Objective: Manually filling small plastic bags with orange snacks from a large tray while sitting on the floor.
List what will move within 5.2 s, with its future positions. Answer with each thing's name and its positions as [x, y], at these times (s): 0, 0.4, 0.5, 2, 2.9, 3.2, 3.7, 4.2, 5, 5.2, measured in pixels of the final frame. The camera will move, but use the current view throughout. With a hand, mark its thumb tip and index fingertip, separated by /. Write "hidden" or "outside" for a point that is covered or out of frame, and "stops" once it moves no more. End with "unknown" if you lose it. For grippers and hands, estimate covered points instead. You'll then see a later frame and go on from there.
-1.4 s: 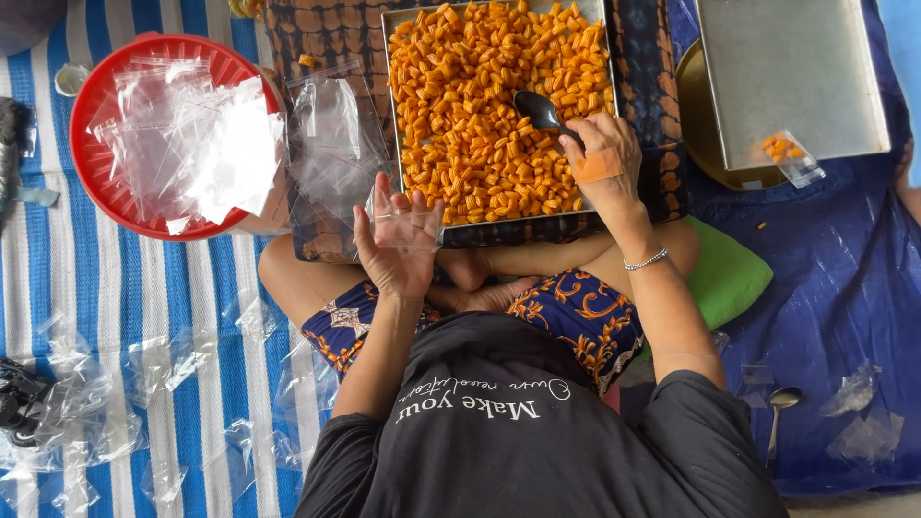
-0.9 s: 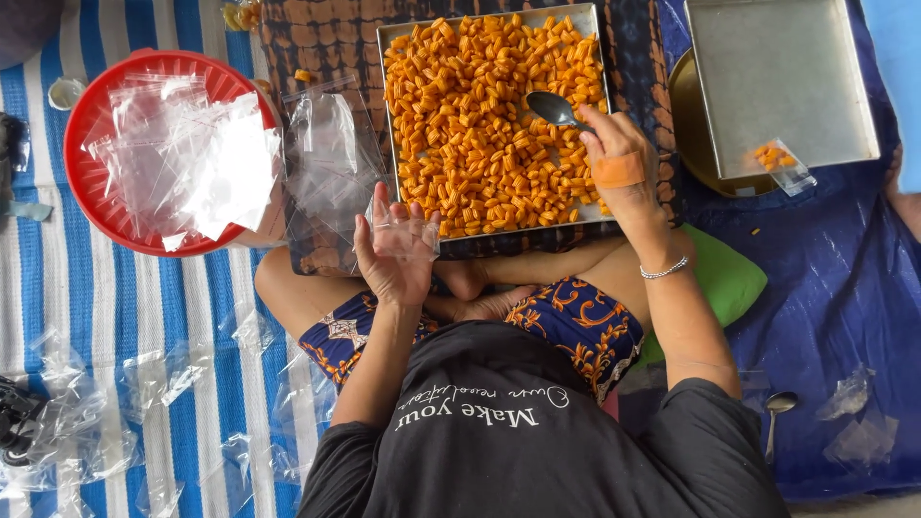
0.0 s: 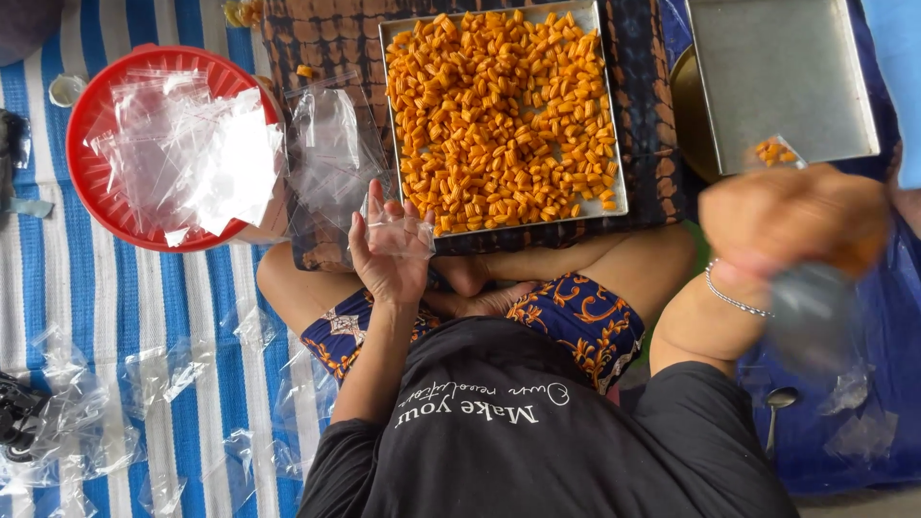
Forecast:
metal spoon: [813, 309] [582, 65] [575, 48] [528, 148] [542, 113] [542, 112] [548, 98] [519, 93] [486, 70] [545, 35]
small clear plastic bag: [400, 236] [400, 222] [398, 220] [392, 214] [387, 214] [389, 211] [430, 150] [452, 92] [468, 91] [453, 88]
left hand: [359, 216]/[375, 183] [358, 199]/[375, 168] [357, 199]/[375, 167] [348, 194]/[366, 158] [344, 193]/[361, 159] [348, 188]/[365, 154] [390, 121]/[407, 96] [406, 65]/[431, 34] [438, 86]/[451, 70] [417, 88]/[442, 71]
right hand: [789, 278]/[751, 274] [608, 73]/[601, 58] [599, 59]/[593, 42] [526, 153]/[515, 150] [541, 112]/[541, 111] [544, 113]/[543, 110] [573, 96]/[571, 90] [548, 90]/[547, 77] [509, 74]/[507, 70] [583, 50]/[566, 29]

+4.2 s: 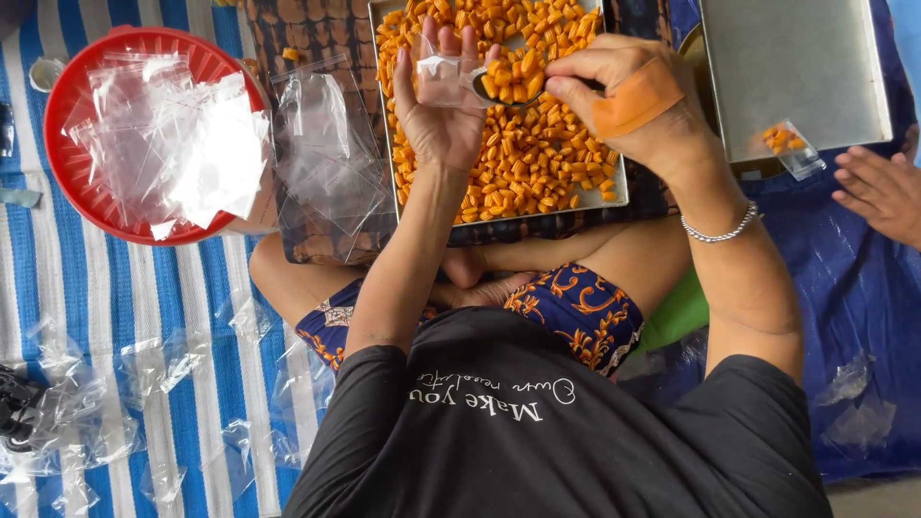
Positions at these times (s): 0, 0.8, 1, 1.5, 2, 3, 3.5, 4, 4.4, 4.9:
metal spoon: [521, 83] [486, 60] [548, 21] [524, 73] [560, 65] [495, 67] [506, 72] [519, 82] [511, 77] [498, 78]
small clear plastic bag: [450, 82] [467, 80] [452, 76] [422, 85] [447, 88] [468, 87] [465, 82] [456, 80] stops
left hand: [402, 53]/[428, 20] [435, 75]/[450, 58] [414, 77]/[440, 58] [383, 87]/[400, 65] [410, 88]/[424, 72] [432, 86]/[449, 71] [439, 81]/[450, 67] [441, 80]/[442, 53] [447, 82]/[446, 51] [440, 81]/[455, 57]
right hand: [551, 80]/[550, 67] [510, 64]/[508, 59] [589, 36]/[571, 14] [537, 75]/[530, 63] [587, 65]/[578, 58] [544, 69]/[517, 62] [537, 71]/[523, 74] [546, 79]/[533, 82] [524, 77]/[531, 75] [513, 76]/[515, 79]

